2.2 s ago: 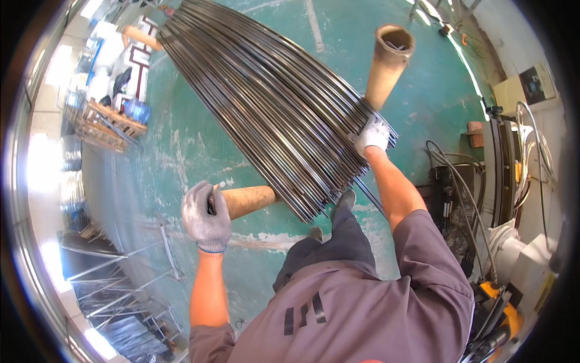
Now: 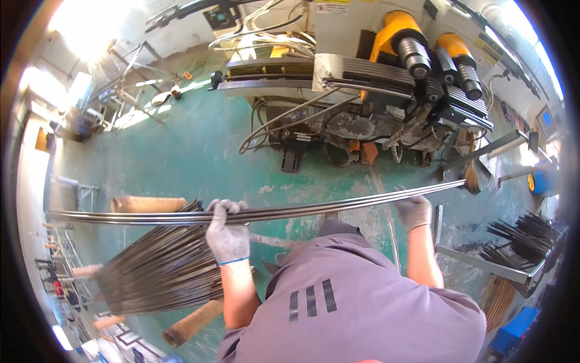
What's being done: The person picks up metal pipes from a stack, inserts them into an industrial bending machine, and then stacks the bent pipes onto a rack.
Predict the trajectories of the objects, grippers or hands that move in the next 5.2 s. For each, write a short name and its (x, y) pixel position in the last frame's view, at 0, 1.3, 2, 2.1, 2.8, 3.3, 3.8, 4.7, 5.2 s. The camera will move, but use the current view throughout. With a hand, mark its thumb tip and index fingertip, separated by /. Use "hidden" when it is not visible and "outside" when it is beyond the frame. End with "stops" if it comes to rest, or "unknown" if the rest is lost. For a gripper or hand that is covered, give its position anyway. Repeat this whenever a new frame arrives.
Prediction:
bundle of steel pipes: (317, 208) (379, 85) (395, 86) (394, 86) (390, 92) (380, 74) (380, 83) (378, 71) (425, 98)
left hand: (218, 206)/(217, 201) (281, 60)/(292, 60) (281, 60)/(293, 59) (262, 63)/(272, 60) (268, 62)/(276, 60) (293, 59)/(303, 60) (169, 84)/(179, 80) (178, 77)/(186, 75) (166, 91)/(179, 87)
right hand: (413, 187)/(409, 181) (415, 101)/(415, 99) (420, 99)/(419, 95) (424, 102)/(421, 103) (427, 135)/(422, 137) (407, 138)/(403, 141) (401, 192)/(398, 196) (390, 195)/(388, 198) (381, 172)/(378, 177)

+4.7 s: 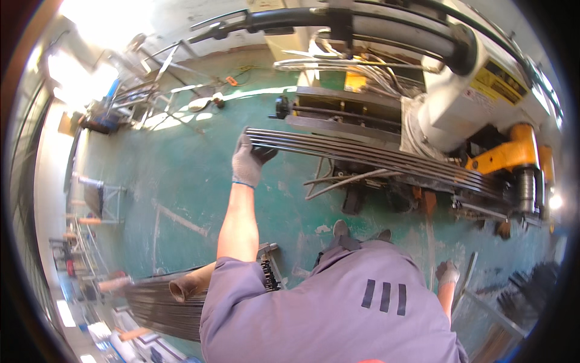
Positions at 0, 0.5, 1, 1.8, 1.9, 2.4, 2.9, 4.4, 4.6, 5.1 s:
bundle of steel pipes: (494, 188) (508, 190) (483, 214) (505, 186) (508, 186) (525, 190) (533, 197) (536, 202) (536, 196) (542, 199)
left hand: (244, 136)/(254, 129) (226, 150)/(242, 142) (407, 196)/(403, 183) (421, 182)/(422, 175) (418, 176)/(421, 169) (431, 159)/(434, 145) (510, 80)/(494, 71) unknown
right hand: (450, 259)/(448, 260) (451, 247)/(448, 249) (460, 237)/(460, 238) (481, 249)/(479, 250) (493, 239)/(492, 237) (525, 202)/(523, 196) (532, 192)/(526, 187) (528, 176)/(529, 172) stops

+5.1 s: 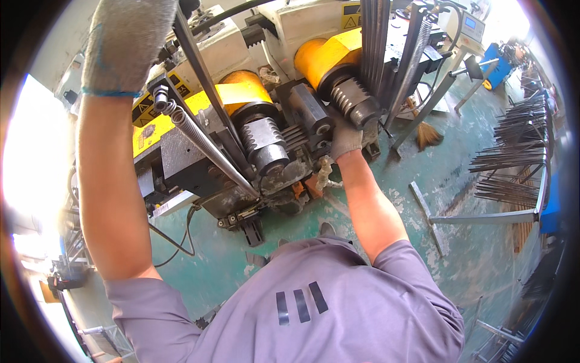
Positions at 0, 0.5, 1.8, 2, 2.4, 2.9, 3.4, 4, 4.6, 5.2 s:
bundle of steel pipes: (299, 137) (300, 145) (306, 139) (350, 175) (489, 236) (530, 222) (542, 180) hidden hidden hidden
left hand: outside (171, 40)/(171, 22) (146, 47)/(139, 39) (97, 163)/(114, 137) (352, 265)/(360, 254) (466, 241)/(465, 234) (458, 249)/(455, 244) (330, 354)/(326, 353) outside outside
right hand: (330, 109)/(333, 103) (328, 125)/(327, 115) (321, 122)/(323, 118) (348, 148)/(348, 142) (492, 218)/(494, 214) (540, 205)/(540, 206) (543, 180)/(544, 179) (475, 148)/(474, 145) (280, 309)/(268, 300) (216, 343)/(211, 337)

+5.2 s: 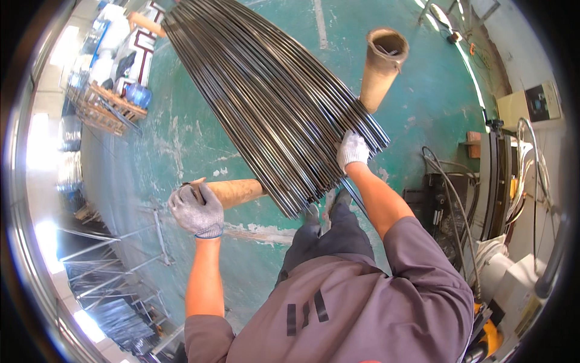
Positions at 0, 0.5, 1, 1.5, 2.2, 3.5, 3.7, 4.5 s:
bundle of steel pipes: hidden hidden (267, 84) (313, 147) (377, 293) (467, 329) (465, 330) (462, 330)
left hand: (202, 186)/(195, 191) (200, 182)/(197, 187) (208, 199)/(204, 203) (296, 167)/(301, 169) (357, 190)/(358, 195) (519, 233)/(516, 236) (518, 234)/(513, 240) (510, 254)/(507, 257)
right hand: (339, 144)/(351, 140) (339, 149)/(346, 145) (331, 154)/(336, 152) (355, 240)/(368, 240) (396, 344)/(396, 344) (448, 358)/(447, 356) (449, 351)/(449, 349) (449, 338)/(450, 335)

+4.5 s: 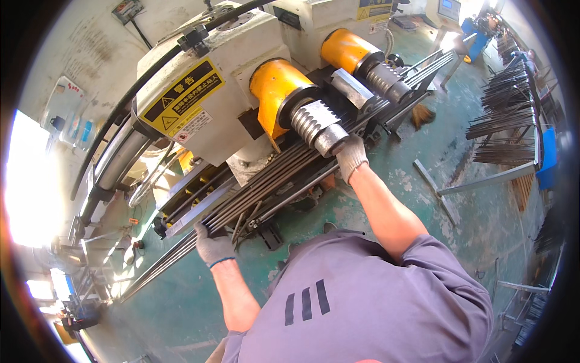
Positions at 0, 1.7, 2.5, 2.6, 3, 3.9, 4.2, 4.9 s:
bundle of steel pipes: (313, 151) (288, 163) (305, 151) (335, 135) (366, 122) (334, 134) (341, 126) (342, 120)
left hand: (195, 224)/(202, 214) (197, 222)/(203, 210) (138, 282)/(143, 276) (136, 280)/(141, 275) (145, 296)/(152, 286) (253, 230)/(255, 222) (225, 223)/(229, 209) (178, 224)/(186, 207)
right hand: (340, 143)/(335, 141) (354, 178)/(355, 180) (374, 236)/(374, 238) (364, 232)/(365, 235) (370, 220)/(373, 225) (381, 224)/(383, 229) (381, 210)/(382, 211) (368, 120)/(367, 112)

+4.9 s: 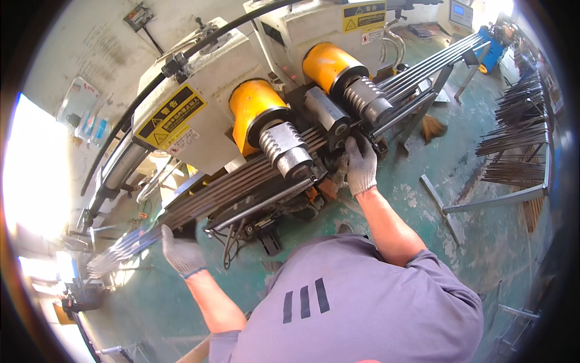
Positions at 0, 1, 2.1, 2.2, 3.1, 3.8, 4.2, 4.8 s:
bundle of steel pipes: (317, 139) (317, 137) (318, 138) (318, 138) (321, 144) (325, 143) (325, 142) (412, 191)
left hand: (164, 224)/(173, 211) (194, 22)/(188, 17) outside outside (208, 44)/(209, 39) (192, 49)/(185, 36) (199, 47)/(183, 40) (158, 259)/(167, 203)
right hand: (350, 139)/(351, 130) (345, 109)/(349, 100) (345, 109)/(348, 101) (345, 108)/(348, 101) (343, 128)/(339, 118) (336, 129)/(336, 121) (335, 126)/(333, 119) (393, 161)/(392, 157)

